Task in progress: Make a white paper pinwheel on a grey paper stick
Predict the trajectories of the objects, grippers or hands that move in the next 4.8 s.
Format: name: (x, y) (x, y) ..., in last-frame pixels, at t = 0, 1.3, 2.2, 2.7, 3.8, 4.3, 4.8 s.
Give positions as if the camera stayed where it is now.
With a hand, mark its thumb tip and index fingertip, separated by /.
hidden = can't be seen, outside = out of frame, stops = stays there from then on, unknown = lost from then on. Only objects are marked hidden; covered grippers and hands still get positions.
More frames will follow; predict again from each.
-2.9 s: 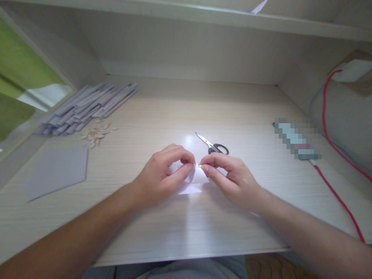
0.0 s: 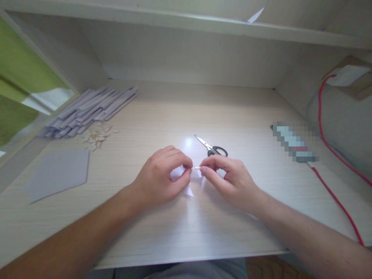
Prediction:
white paper pinwheel: (191, 176) (186, 158) (187, 157) (182, 163) (188, 171) stops
small white-tipped pin: (197, 167) (205, 154) (205, 155) (203, 158) (199, 162) (198, 166) (197, 166)
left hand: (188, 169)/(192, 172) (165, 135)/(163, 130) (174, 156)/(178, 152) (174, 150)/(172, 143) (180, 158)/(185, 161) (184, 164)/(190, 165) (186, 166)/(192, 164)
right hand: (203, 171)/(201, 175) (206, 155)/(205, 160) (207, 157)/(207, 162) (206, 159)/(205, 164) (202, 163)/(203, 168) (201, 167)/(201, 173) (202, 167)/(201, 174)

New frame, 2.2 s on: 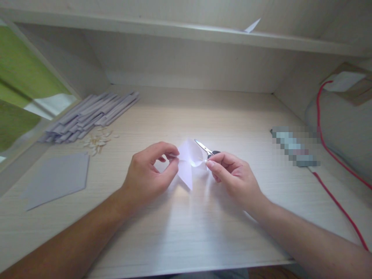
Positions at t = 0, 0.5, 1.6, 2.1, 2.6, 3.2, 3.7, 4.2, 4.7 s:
white paper pinwheel: (187, 163) (182, 169) (189, 177) (190, 176) (191, 178) stops
small white-tipped pin: (205, 160) (204, 163) (200, 167) (198, 171) stops
left hand: (174, 161)/(178, 158) (174, 155)/(173, 148) (180, 163)/(186, 167) (185, 170)/(191, 171) (186, 171)/(192, 169) (186, 171)/(193, 171) (186, 173)/(193, 175) stops
right hand: (207, 163)/(208, 168) (206, 164)/(205, 170) (203, 169)/(203, 174) (202, 173)/(202, 179) (203, 173)/(202, 180) (203, 174)/(202, 180) (204, 176)/(203, 181) (203, 176)/(202, 180) (205, 176)/(202, 177)

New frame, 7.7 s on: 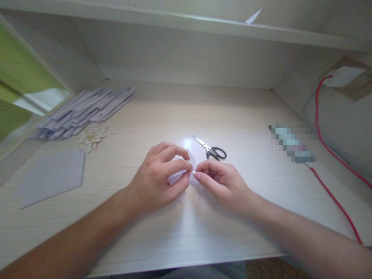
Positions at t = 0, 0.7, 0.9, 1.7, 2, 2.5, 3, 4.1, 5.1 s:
white paper pinwheel: (191, 169) (191, 154) (190, 155) (192, 162) (193, 161) (194, 161) (193, 165) (190, 166) (196, 161)
small white-tipped pin: (194, 172) (205, 155) (204, 155) (195, 169) stops
left hand: (186, 171)/(193, 172) (177, 149)/(168, 155) (175, 153)/(176, 155) (182, 165)/(193, 163) (182, 166)/(194, 165) (185, 167)/(196, 164) (185, 168)/(192, 167) (180, 164)/(192, 163) (183, 166)/(193, 163)
right hand: (196, 174)/(195, 179) (207, 156)/(207, 162) (205, 158)/(206, 163) (198, 171)/(199, 175) stops

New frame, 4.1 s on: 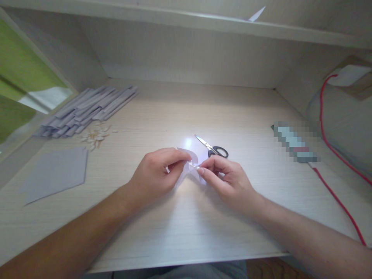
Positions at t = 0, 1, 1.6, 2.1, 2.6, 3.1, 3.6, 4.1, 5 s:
white paper pinwheel: (192, 165) (197, 160) (198, 159) stops
left hand: (182, 163)/(194, 162) (185, 164)/(194, 161) (188, 166)/(194, 162) (187, 165)/(195, 163) (187, 166)/(193, 167) (186, 166)/(193, 167) (188, 168)/(196, 168) (185, 172)/(196, 169) (188, 175)/(198, 172)

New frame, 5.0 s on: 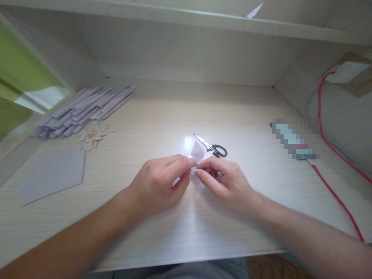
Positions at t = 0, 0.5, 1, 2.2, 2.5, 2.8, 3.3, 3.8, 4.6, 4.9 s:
white paper pinwheel: (199, 157) (198, 156) (195, 153) (195, 155) (195, 159) (197, 157) (199, 163) stops
small white-tipped pin: (195, 170) (195, 170) hidden (206, 157) (206, 157) hidden hidden hidden hidden hidden
left hand: (186, 173)/(197, 170) (185, 172)/(197, 167) (188, 176)/(199, 169) (178, 156)/(181, 153) (195, 164)/(200, 157) (195, 161)/(198, 158) (195, 162)/(197, 163) (195, 159)/(198, 162) (194, 162)/(199, 169) (199, 165)/(205, 166)
right hand: (199, 172)/(196, 175) (198, 172)/(196, 174) (198, 171)/(194, 172) (204, 157)/(207, 167) (205, 158)/(206, 167) (204, 159)/(206, 166) (204, 167)/(205, 172) (206, 167)/(202, 165) (205, 172)/(204, 175) (204, 172)/(204, 175)

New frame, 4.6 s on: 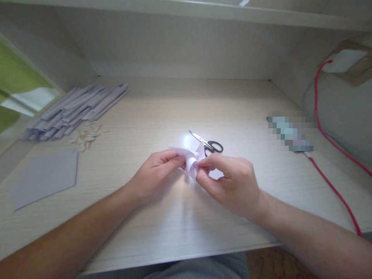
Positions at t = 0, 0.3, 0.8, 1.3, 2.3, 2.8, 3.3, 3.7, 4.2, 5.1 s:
left hand: (188, 159)/(194, 166) (193, 162)/(200, 163) (194, 164)/(201, 164) (193, 164)/(200, 166) (188, 164)/(191, 172) (186, 159)/(191, 164) (186, 160)/(188, 168) (184, 158)/(186, 162) (183, 161)/(186, 162) (181, 162)/(186, 165)
right hand: (200, 169)/(199, 172) (198, 169)/(199, 172) (199, 168)/(199, 171) (202, 166)/(197, 166) (193, 164)/(192, 165) (192, 163)/(193, 160) (194, 162)/(193, 167) (195, 162)/(193, 166) (196, 161)/(195, 167) (196, 165)/(196, 169)

